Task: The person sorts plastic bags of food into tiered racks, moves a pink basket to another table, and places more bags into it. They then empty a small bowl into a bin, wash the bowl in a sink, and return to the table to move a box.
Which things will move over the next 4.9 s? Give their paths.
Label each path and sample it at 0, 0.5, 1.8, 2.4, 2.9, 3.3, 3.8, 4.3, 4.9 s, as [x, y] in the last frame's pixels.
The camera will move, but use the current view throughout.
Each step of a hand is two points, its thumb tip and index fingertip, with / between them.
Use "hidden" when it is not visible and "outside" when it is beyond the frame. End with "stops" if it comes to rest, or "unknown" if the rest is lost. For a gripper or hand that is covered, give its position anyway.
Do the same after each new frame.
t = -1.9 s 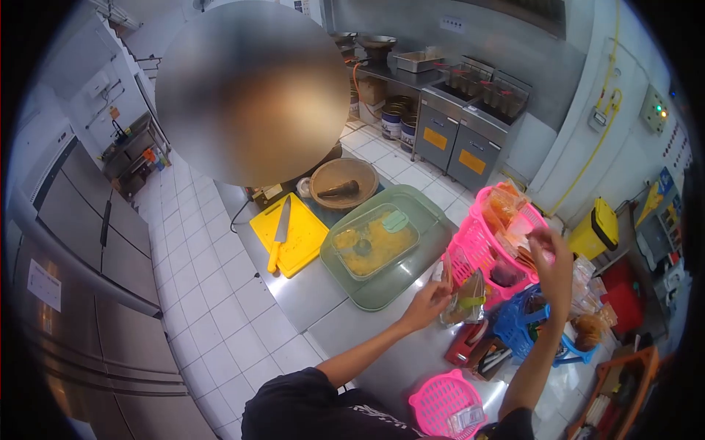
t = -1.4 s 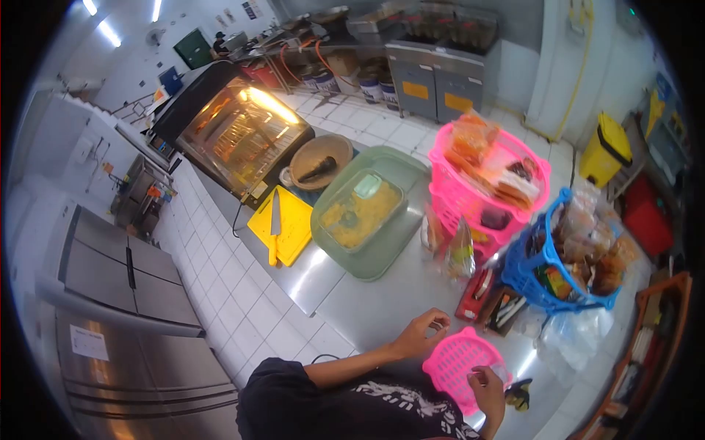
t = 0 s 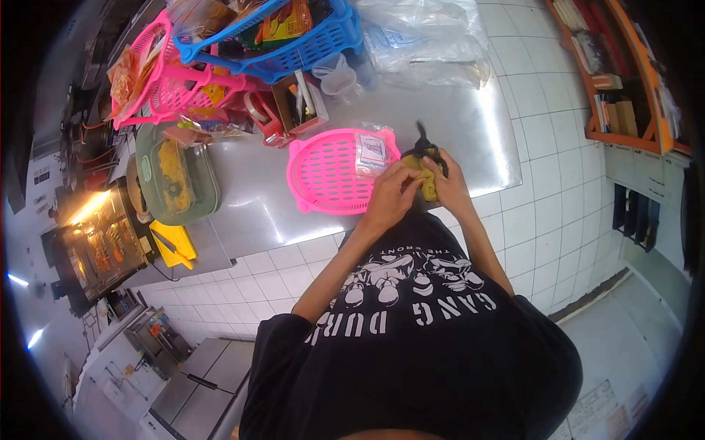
pink oval slotted basket: [342, 170] [342, 170] [284, 237] [233, 293] [226, 316] [220, 338] [177, 334] [164, 334] [125, 303]
clear pack of small plastic bags with white label: [372, 152] [374, 152] [368, 172] [440, 220] [204, 266] [184, 319] [157, 308] [127, 289] [118, 279]
yellow and black cloth: [423, 167] [431, 136] [377, 155] [452, 211] [201, 272] [192, 330] [167, 317] [135, 296] [129, 272]
left hand: [418, 184]/[418, 174] [371, 166]/[353, 157] [260, 281]/[257, 277] [233, 326]/[235, 323] [227, 344]/[228, 342] [228, 357]/[230, 357] [185, 351]/[186, 351] [171, 348]/[173, 348] [130, 315]/[131, 314]
right hand: [430, 158]/[423, 161] [407, 151]/[419, 136] [369, 184]/[371, 165] [437, 224]/[445, 213] [195, 278]/[195, 270] [178, 329]/[180, 326] [157, 321]/[157, 318] [128, 301]/[127, 298] [116, 286]/[116, 282]

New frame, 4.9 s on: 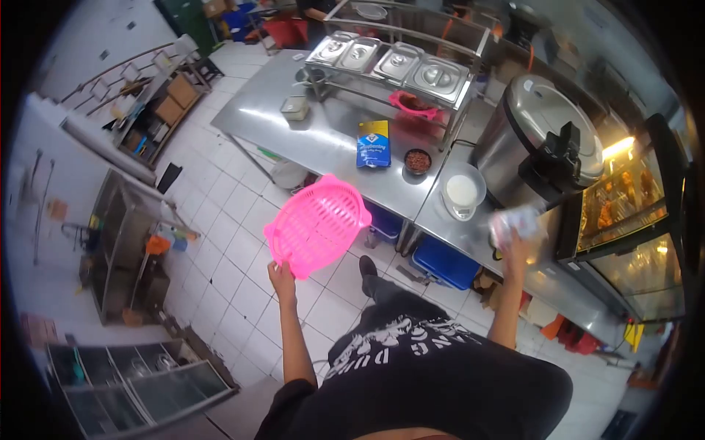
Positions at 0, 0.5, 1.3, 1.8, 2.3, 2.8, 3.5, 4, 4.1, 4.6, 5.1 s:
pink oval slotted basket: [318, 225] [324, 139] [317, 139] [303, 136] stops
clear pack of small plastic bags with white label: [514, 225] [379, 138] [319, 140] [319, 140] hidden hidden hidden hidden hidden hidden hidden
pink oval basket with orange-stained bottom: [416, 107] [416, 107] [409, 121] [372, 132] [334, 138] [334, 137] [326, 126] stops
bunch of orange sauce packets: hidden hidden hidden [382, 131] [382, 131] [339, 126] [347, 125] [343, 127] [342, 122] [310, 107] [233, 101]
left hand: [285, 262]/[281, 260] [287, 143]/[286, 142] [288, 130]/[288, 132] [289, 124]/[285, 121] [306, 122]/[307, 119] [306, 122]/[308, 118] [304, 112]/[304, 106] [304, 120]/[303, 114] [302, 122]/[301, 116] [276, 141]/[274, 138] [205, 162]/[204, 160]
right hand: [512, 229]/[513, 224] [367, 134]/[369, 130] [414, 118]/[414, 121] [366, 157]/[367, 157] [353, 154]/[355, 155] [331, 126]/[340, 122] [348, 120]/[358, 110] [343, 118]/[349, 118] [342, 113]/[348, 113] [313, 98]/[315, 94] [227, 92]/[228, 92]

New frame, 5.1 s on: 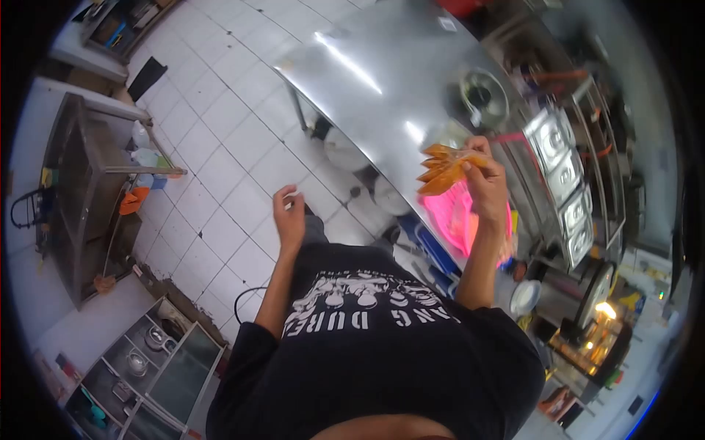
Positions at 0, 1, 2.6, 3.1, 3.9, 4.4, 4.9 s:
bunch of orange sauce packets: [446, 168] [128, 28] hidden hidden hidden hidden hidden
left hand: [300, 196]/[294, 187] [156, 159]/[159, 164] [92, 64]/[92, 66] [90, 48]/[91, 50] unknown
right hand: [461, 166]/[457, 159] [129, 23]/[131, 21] unknown

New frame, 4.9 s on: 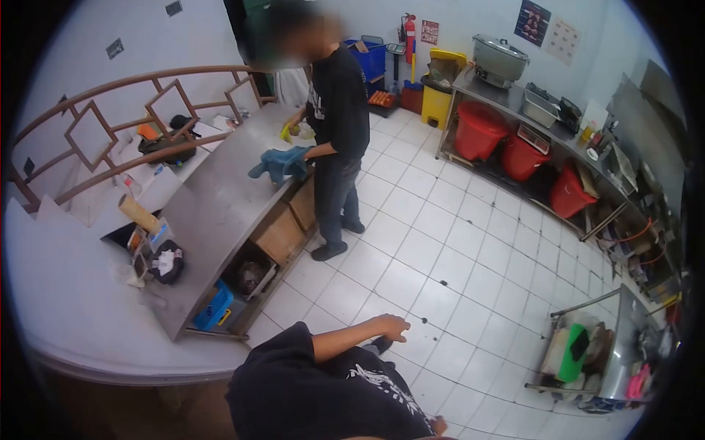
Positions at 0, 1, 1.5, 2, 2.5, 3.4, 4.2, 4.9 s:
left hand: [404, 341]/[405, 328] [479, 371]/[476, 363] [540, 394]/[539, 388] [623, 398]/[621, 399] [639, 385]/[637, 384] [648, 375]/[648, 372] [643, 382]/[642, 380] unknown
right hand: [438, 415]/[436, 417] outside outside outside unknown

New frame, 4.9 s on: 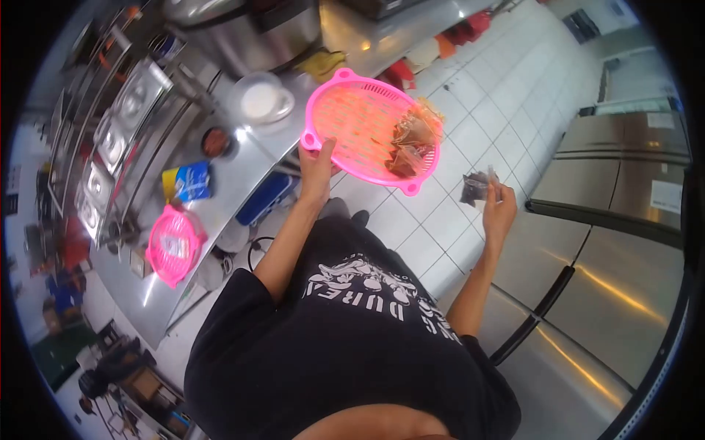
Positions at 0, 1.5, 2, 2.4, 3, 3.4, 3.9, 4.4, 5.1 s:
pink oval basket with orange-stained bottom: [371, 130] outside outside outside stops
bunch of dark sauce packets: [477, 187] [578, 34] outside outside outside outside outside outside outside
left hand: [335, 139]/[322, 131] outside outside outside outside outside outside stops
right hand: [493, 185]/[495, 184] [584, 36]/[582, 36] outside outside outside outside outside outside outside

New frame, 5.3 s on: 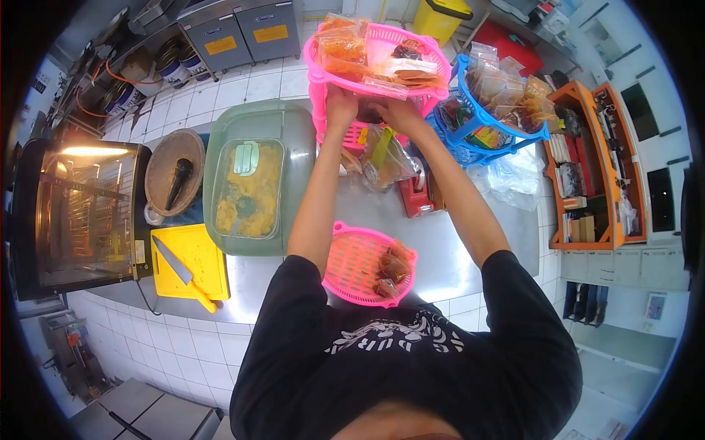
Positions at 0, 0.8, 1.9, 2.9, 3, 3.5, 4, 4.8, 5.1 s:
bunch of red-brown sauce packets: [394, 264] [394, 264] [382, 263] [413, 245] [446, 223] [571, 110] [540, 104] [548, 77] [549, 79]
left hand: [348, 82]/[340, 78] [365, 79]/[356, 64] [354, 97]/[348, 91] [496, 147]/[497, 131] [528, 135]/[532, 122] [540, 117]/[538, 105] [525, 96]/[521, 92] [513, 86]/[521, 59] [512, 90]/[506, 80]
right hand: [373, 103]/[377, 102] [409, 143]/[417, 131] [403, 268]/[401, 259] [463, 256]/[462, 248] [501, 237]/[502, 231] [603, 132]/[606, 126] [596, 123]/[594, 116] [590, 89]/[586, 82] [589, 92]/[585, 83]

